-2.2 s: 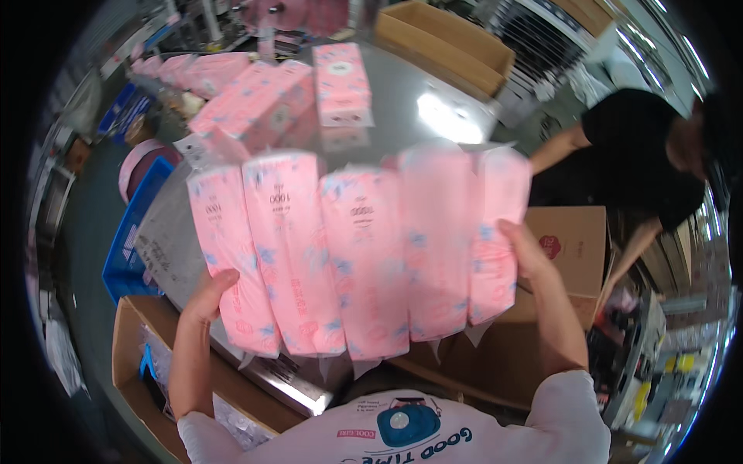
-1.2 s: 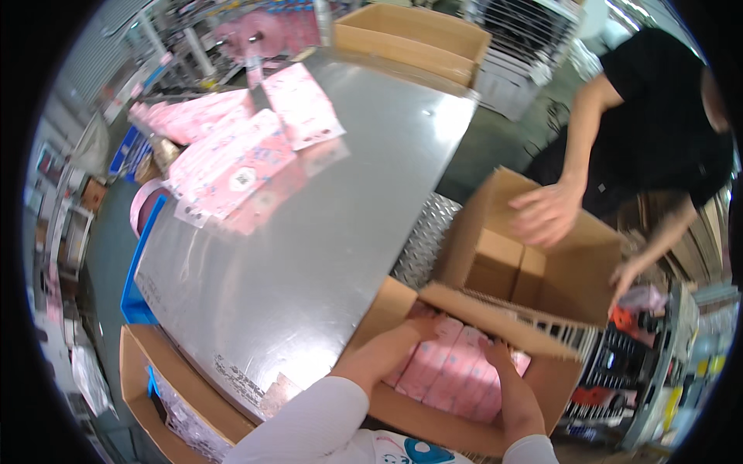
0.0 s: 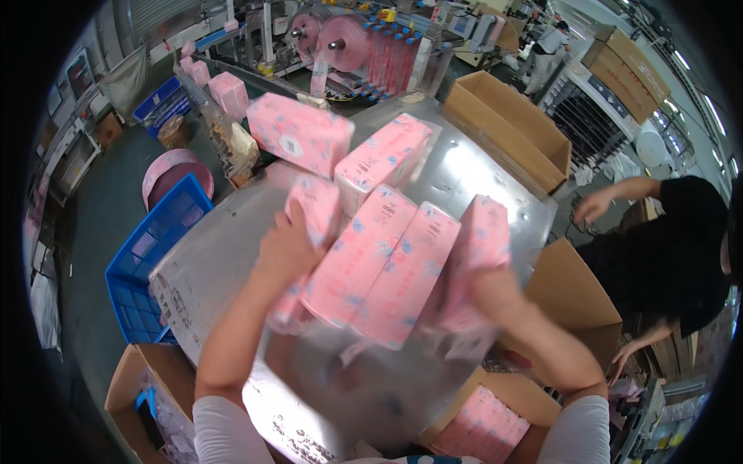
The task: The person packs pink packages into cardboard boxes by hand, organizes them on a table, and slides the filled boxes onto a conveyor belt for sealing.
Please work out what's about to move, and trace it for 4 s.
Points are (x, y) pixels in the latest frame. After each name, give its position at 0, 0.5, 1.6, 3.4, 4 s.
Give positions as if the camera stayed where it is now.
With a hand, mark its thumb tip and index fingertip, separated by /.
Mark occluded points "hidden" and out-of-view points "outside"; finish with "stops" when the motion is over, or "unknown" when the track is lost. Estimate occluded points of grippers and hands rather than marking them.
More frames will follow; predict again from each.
row of pink tissue packs: (383, 264) (353, 410) (357, 405) (350, 387) (364, 384)
left hand: (323, 247)/(290, 201) (212, 432)/(184, 417) (191, 462)/outside (244, 418)/(250, 405) (208, 395)/(226, 373)
right hand: (476, 290)/(477, 288) (426, 260)/(409, 233) (476, 404)/(488, 361) (448, 364)/(444, 354) (479, 446)/(477, 411)

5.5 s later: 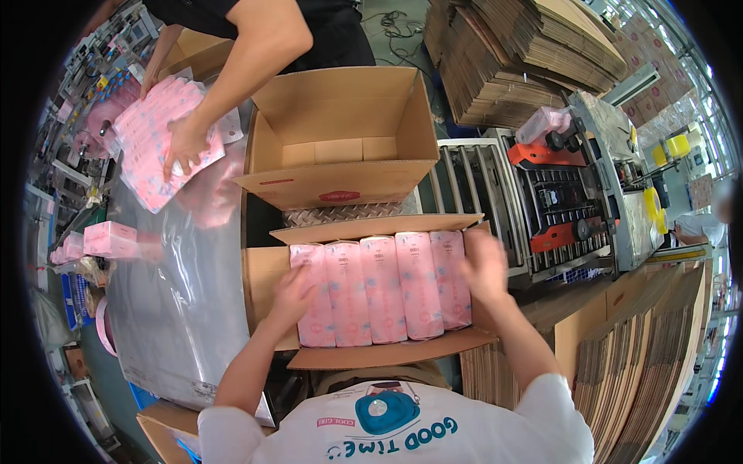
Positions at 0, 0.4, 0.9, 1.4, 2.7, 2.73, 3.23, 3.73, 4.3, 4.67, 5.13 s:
brown cardboard box: (374, 292) (411, 273) (461, 250) (468, 238) (584, 205) (584, 205) (584, 205) hidden hidden hidden hidden
row of pink tissue packs: (381, 290) (415, 268) (415, 268) (415, 268) hidden hidden hidden hidden hidden hidden hidden
brown cardboard box: hidden hidden hidden hidden (715, 347) (715, 347) (686, 407) hidden (426, 312) (439, 307) (426, 292)
left hand: (313, 287)/(305, 268) (276, 316)/(262, 303) (426, 293)/(423, 263) (391, 215)/(379, 210) (651, 404)/(672, 393) (642, 419)/(664, 408) (416, 463)/(454, 454) (371, 353)/(348, 292) (358, 326)/(336, 324) (346, 290)/(340, 257) (391, 287)/(374, 246)
right hand: (453, 262)/(468, 237) (531, 245)/(535, 250) (525, 305)/(522, 271) (526, 241)/(552, 258) (639, 184)/(642, 178) (656, 196)/(661, 190) (688, 344)/(691, 344) unknown

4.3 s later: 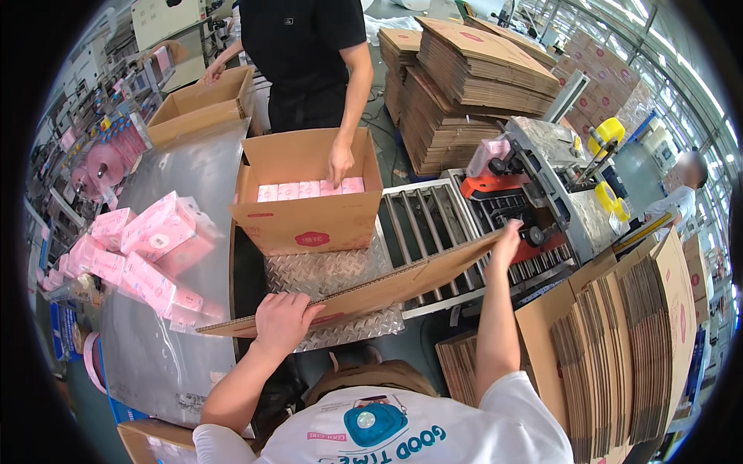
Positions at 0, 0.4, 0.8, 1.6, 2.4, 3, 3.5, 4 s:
brown cardboard box: (371, 292) (382, 288) (378, 291) (331, 303) (361, 289) (354, 277) (331, 285) (229, 293)
left hand: (319, 311)/(301, 309) (307, 279)/(303, 257) (351, 295)/(333, 260) (273, 292)/(258, 266) (289, 326)/(275, 315) (267, 309)/(272, 309) (268, 359)/(284, 361) (133, 227)/(125, 232)
right hand: (510, 224)/(510, 226) (479, 259)/(491, 243) (443, 314)/(440, 268) (435, 274)/(427, 282) (408, 271)/(401, 225) (461, 239)/(458, 239) (414, 231)/(417, 227) (184, 246)/(186, 233)

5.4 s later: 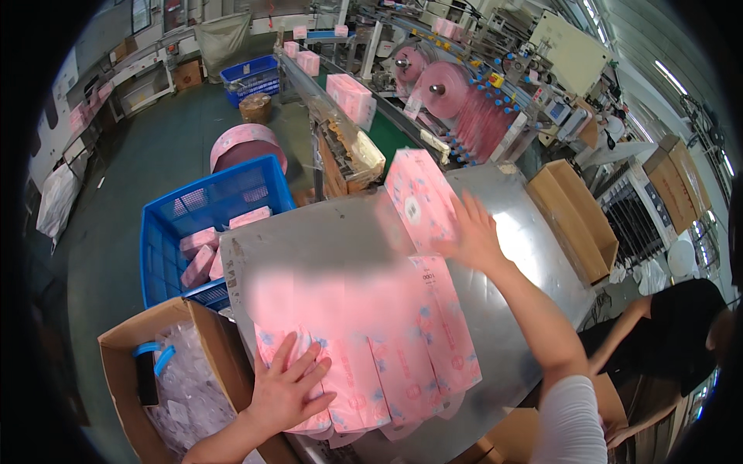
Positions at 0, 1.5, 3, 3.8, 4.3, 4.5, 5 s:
brown cardboard box: (505, 441) (505, 441) (487, 458) outside stops
row of pink tissue packs: (362, 346) outside outside stops
clear plastic adhesive hook: hidden hidden (173, 417) outside hidden hidden hidden
row of pink tissue packs: hidden hidden (460, 268) (460, 268) (460, 268) (460, 268) (452, 238)
left hand: (329, 399)/(324, 364) (445, 463)/(446, 442) (189, 433)/(193, 433) outside (308, 420)/(313, 415) (166, 413)/(153, 407) (472, 250)/(460, 207)
right hand: (440, 247)/(458, 193) outside (474, 430)/(473, 421) outside outside/(509, 463) (521, 405)/(518, 398) (478, 250)/(511, 231)

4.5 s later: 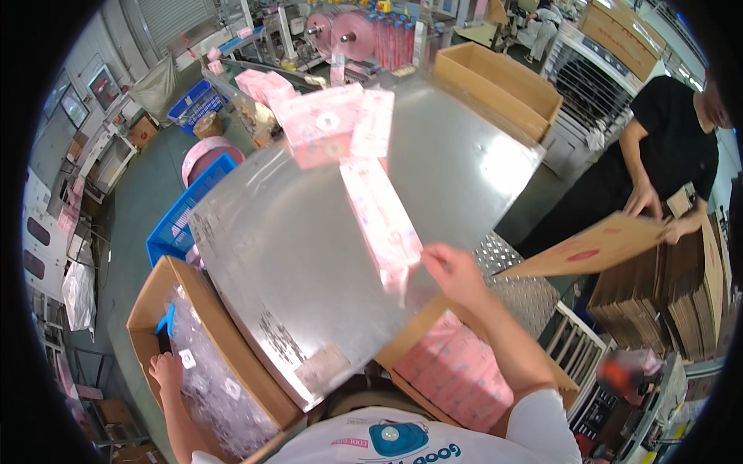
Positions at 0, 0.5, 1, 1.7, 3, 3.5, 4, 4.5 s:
brown cardboard box: (464, 365) (464, 365) (464, 365) (464, 365) (464, 365) (464, 365) (464, 365) (479, 386)
row of pink tissue packs: (354, 157) (347, 140) (345, 181) (329, 220) (367, 286) (488, 388) (481, 384) (482, 387)
left hand: (175, 352)/(166, 352) (355, 140)/(335, 113) (260, 221)/(266, 180) (299, 181)/(302, 140) (246, 264)/(261, 253) (433, 339)/(438, 341) (473, 357)/(485, 331) (409, 375)/(405, 367)
right hand: (427, 259)/(425, 253) (369, 139)/(398, 113) (436, 210)/(438, 164) (311, 126)/(337, 98) (450, 357)/(458, 326) (521, 451)/(525, 441) (515, 384)/(541, 379) (541, 431)/(545, 436)

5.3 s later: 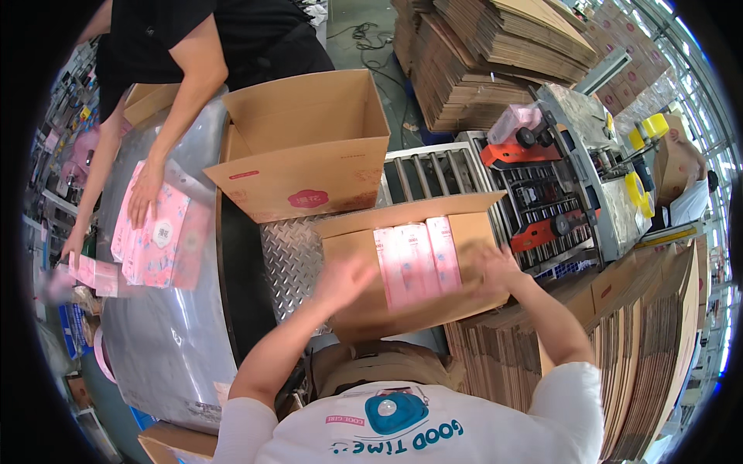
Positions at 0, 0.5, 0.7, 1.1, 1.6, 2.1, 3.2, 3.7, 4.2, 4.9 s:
brown cardboard box: (412, 267) (424, 245) (462, 204) (512, 174) (546, 181) (546, 181) hidden hidden hidden hidden
brown cardboard box: hidden hidden hidden hidden (694, 307) (688, 354) (628, 335) (387, 316) (398, 317) (397, 294)
left hand: (373, 270)/(362, 261) (356, 277)/(337, 270) (386, 243)/(367, 240) (436, 193)/(418, 191) (392, 301)/(378, 295) (315, 313)/(316, 309) (321, 322)/(287, 286) (310, 349)/(294, 345) (292, 320)/(281, 294) (367, 301)/(341, 265)
right hand: (473, 305)/(471, 260) (473, 236)/(501, 228) (460, 217)/(470, 191) (501, 191)/(508, 174) (574, 204)/(571, 184) (677, 317)/(680, 308) unknown

